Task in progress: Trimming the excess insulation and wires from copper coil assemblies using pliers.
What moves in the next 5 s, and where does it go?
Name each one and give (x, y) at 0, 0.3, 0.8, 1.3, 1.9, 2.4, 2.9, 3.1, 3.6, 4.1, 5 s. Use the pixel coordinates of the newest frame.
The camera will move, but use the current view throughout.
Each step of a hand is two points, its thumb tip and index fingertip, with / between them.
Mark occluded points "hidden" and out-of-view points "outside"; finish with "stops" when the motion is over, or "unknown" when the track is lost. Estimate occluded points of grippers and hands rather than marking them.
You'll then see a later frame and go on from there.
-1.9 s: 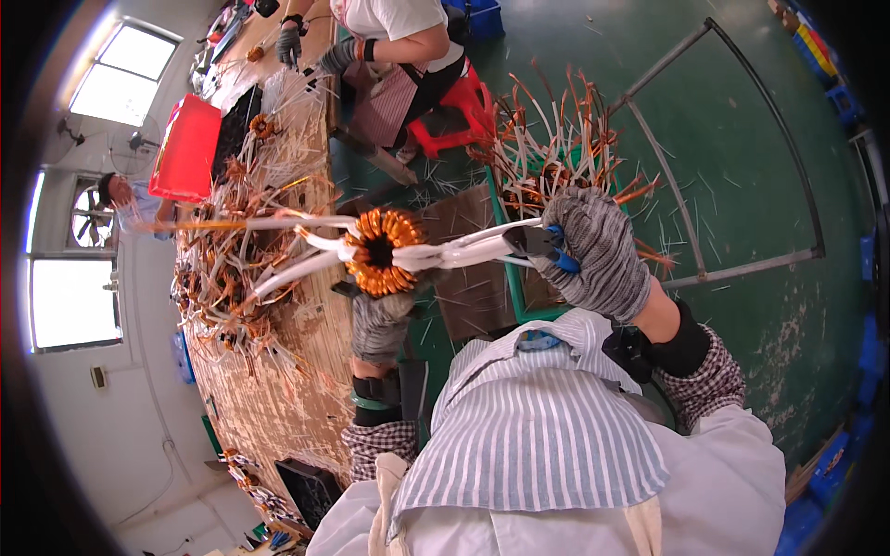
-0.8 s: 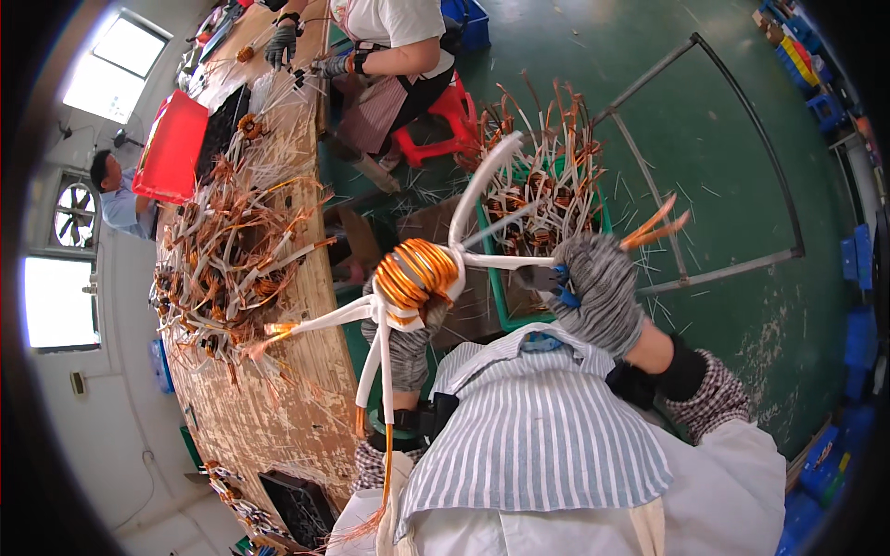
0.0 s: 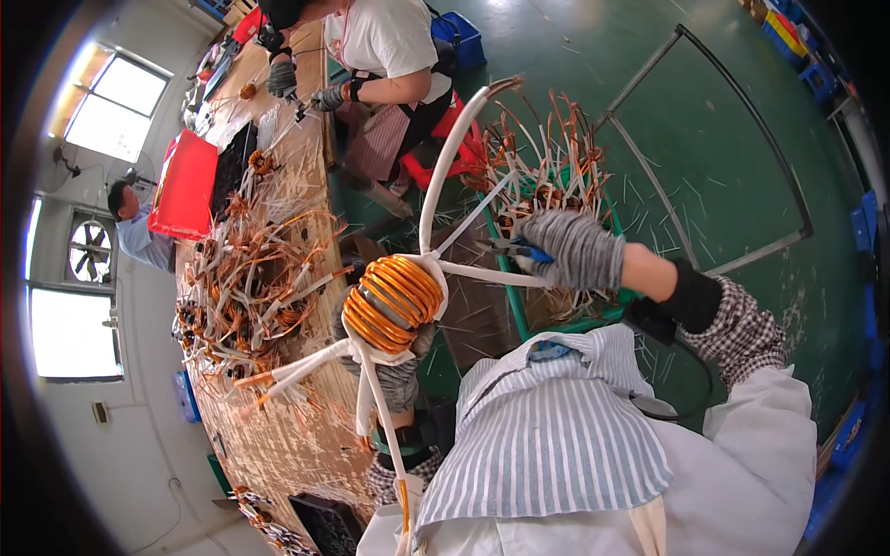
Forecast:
blue-handled cutting pliers: (517, 250) (506, 273) (501, 270) (515, 256) (499, 272) (499, 275) (514, 281) (527, 289) (496, 318) (433, 393) (323, 353)
copper coil with white-sleeved leads: (394, 302) (395, 324) (404, 328) (418, 326) (415, 329) (417, 327) (438, 310) (445, 309) (397, 399) (306, 434) (303, 485)
left hand: (361, 330)/(360, 285) (341, 340)/(350, 299) (346, 342)/(348, 308) (378, 339)/(359, 309) (350, 348)/(356, 314) (370, 345)/(381, 317) (384, 326)/(395, 299) (381, 318)/(393, 298) (448, 423)/(416, 367) (380, 434)/(350, 382) (353, 486)/(328, 459)
right hand: (528, 253)/(526, 241) (513, 293)/(500, 281) (524, 285)/(492, 267) (521, 284)/(533, 262) (515, 298)/(532, 290) (509, 302)/(516, 292) (511, 307)/(528, 306) (514, 308)/(528, 323) (506, 345)/(489, 346) (436, 413)/(456, 424) (332, 349)/(338, 354)

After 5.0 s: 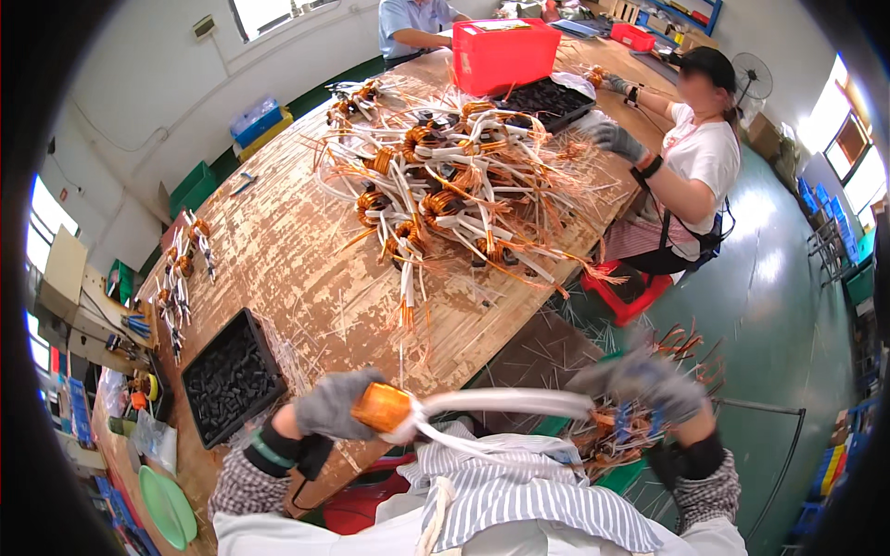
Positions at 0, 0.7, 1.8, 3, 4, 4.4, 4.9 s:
blue-handled cutting pliers: (612, 378) (656, 459) (555, 519) (642, 551) (754, 501) (707, 488) (698, 462)
copper coil with white-sleeved leads: (385, 409) (344, 197) hidden hidden (361, 278) stops
copper coil with white-sleeved leads: hidden hidden hidden (673, 436) (677, 459) (658, 442) (657, 449)
left hand: (384, 435)/(388, 388) (354, 183)/(354, 185) (608, 432)/(604, 425) (674, 433)/(666, 437) (653, 460)/(652, 420) (648, 468)/(663, 429) (646, 480)/(664, 437)
right hand: (651, 398)/(616, 390) (665, 450)/(654, 452) (561, 510)/(550, 513) (647, 545)/(641, 545) (769, 493)/(769, 484) (723, 479)/(715, 479) (706, 473)/(720, 455)

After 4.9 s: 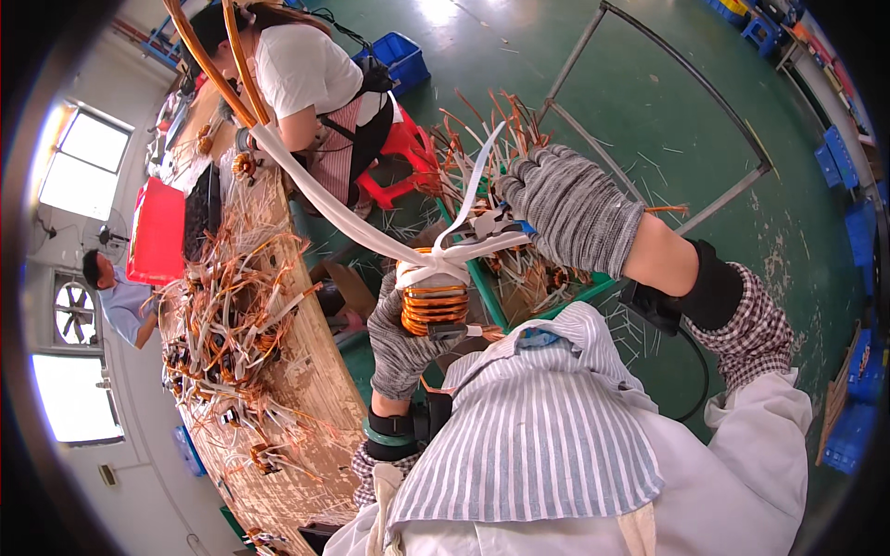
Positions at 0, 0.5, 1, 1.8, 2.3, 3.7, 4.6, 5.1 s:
blue-handled cutting pliers: (503, 225) (487, 241) (553, 203) (562, 205) (444, 244) (462, 200) (464, 221) (476, 220)
copper coil with white-sleeved leads: (434, 296) (442, 302) (440, 284) (315, 255) (307, 263) (406, 246) (420, 257) (426, 258)
left hand: (465, 328)/(433, 275) (477, 344)/(441, 275) (456, 305)/(429, 256) (277, 290)/(309, 225) (273, 309)/(296, 242) (368, 267)/(396, 245) (384, 264)/(421, 244) (393, 267)/(430, 247)
right hand: (532, 213)/(516, 182) (521, 228)/(514, 212) (545, 212)/(553, 199) (553, 216)/(547, 211) (422, 268)/(415, 262) (472, 187)/(458, 161) (482, 209)/(472, 186) (488, 222)/(491, 200)

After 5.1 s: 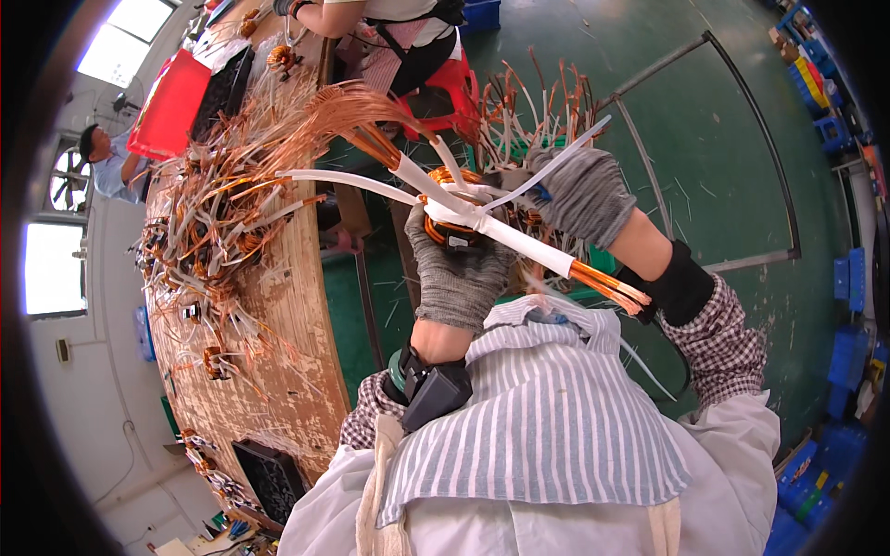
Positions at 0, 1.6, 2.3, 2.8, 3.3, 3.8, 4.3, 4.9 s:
blue-handled cutting pliers: (520, 185) (532, 216) (479, 195) (461, 227) (378, 196) (400, 315) (592, 82) (604, 342)
copper coil with white-sleeved leads: (455, 206) (464, 202) (389, 175) (336, 193) (375, 282) (317, 398) (139, 316) hidden
left hand: (416, 204)/(462, 195) (428, 199)/(480, 193) (367, 180)/(391, 160) (328, 200)/(339, 187) (394, 310)/(350, 268) (320, 431)/(287, 391) (132, 335)/(140, 320) (143, 166)/(151, 166)
right hand: (533, 191)/(543, 171) (533, 236)/(536, 209) (466, 206)/(454, 192) (443, 244)/(440, 249) (353, 219)/(343, 203) (377, 321)/(388, 348) (613, 35)/(609, 56) (613, 321)/(604, 332)

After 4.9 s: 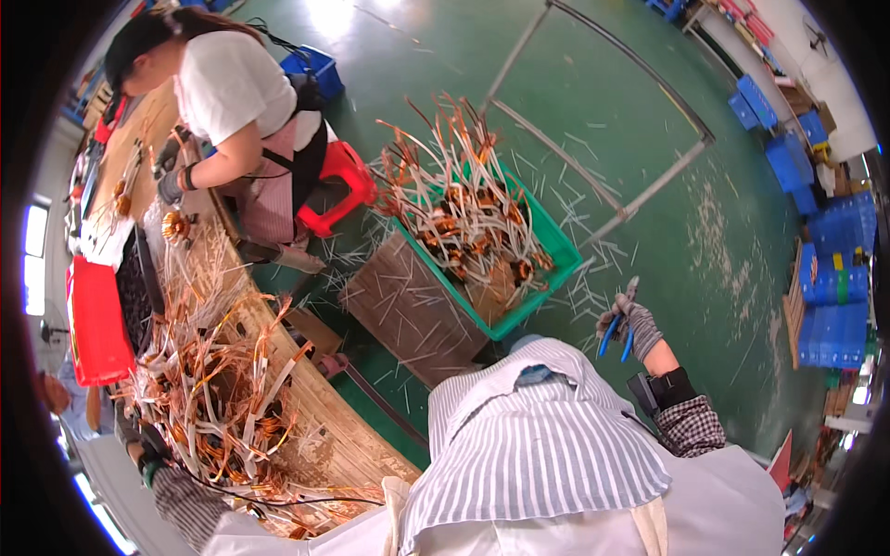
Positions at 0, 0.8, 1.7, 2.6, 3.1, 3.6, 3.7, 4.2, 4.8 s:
blue-handled cutting pliers: (622, 317) (547, 282) (545, 268) (546, 311) (566, 284) (578, 280) stops
copper coil with white-sleeved leads: (521, 272) (531, 258) (528, 264) (498, 352) (513, 357) (525, 343) (525, 341) (522, 336) (519, 335)
left hand: (117, 388)/(124, 384) (449, 454)/(439, 447) (479, 433)/(467, 426) (516, 364)/(499, 331) (550, 390)/(507, 353) (560, 382)/(523, 340) (563, 379)/(528, 342) (555, 371)/(520, 326) (546, 373)/(510, 324)
right hand: (619, 296)/(617, 309) (557, 284)/(555, 278) (556, 264)/(556, 261) (562, 323)/(551, 290) (570, 297)/(554, 279) (579, 283)/(566, 269) (583, 275)/(569, 261) (623, 281)/(607, 264) (646, 284)/(632, 266)

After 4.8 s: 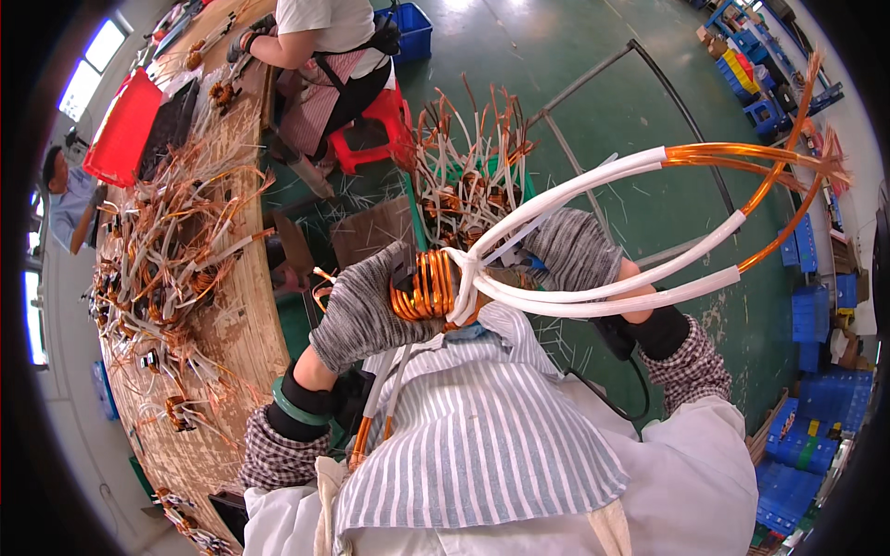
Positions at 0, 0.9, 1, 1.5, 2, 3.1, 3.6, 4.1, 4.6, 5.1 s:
blue-handled cutting pliers: (520, 259) (549, 254) (552, 249) (481, 194) (482, 193) (487, 205) (487, 222) (483, 222) (491, 228) (603, 202)
copper coil with white-sleeved leads: (432, 285) (349, 166) (333, 153) (390, 191) (401, 197) (411, 210) (412, 203) (416, 209) (429, 206) (376, 165)
left hand: (437, 328)/(422, 260) (310, 172)/(345, 141) (290, 157)/(333, 130) (345, 184)/(378, 167) (358, 194)/(392, 183) (373, 215)/(411, 207) (372, 206)/(417, 197) (378, 212)/(425, 204) (397, 210)/(432, 204) (390, 166)/(370, 157)
right hand: (589, 295)/(581, 270) (537, 260)/(541, 249) (538, 254)/(541, 241) (513, 181)/(503, 153) (512, 186)/(499, 144) (492, 217)/(492, 185) (494, 231)/(483, 203) (496, 228)/(491, 199) (491, 250)/(497, 228) (592, 221)/(595, 217)

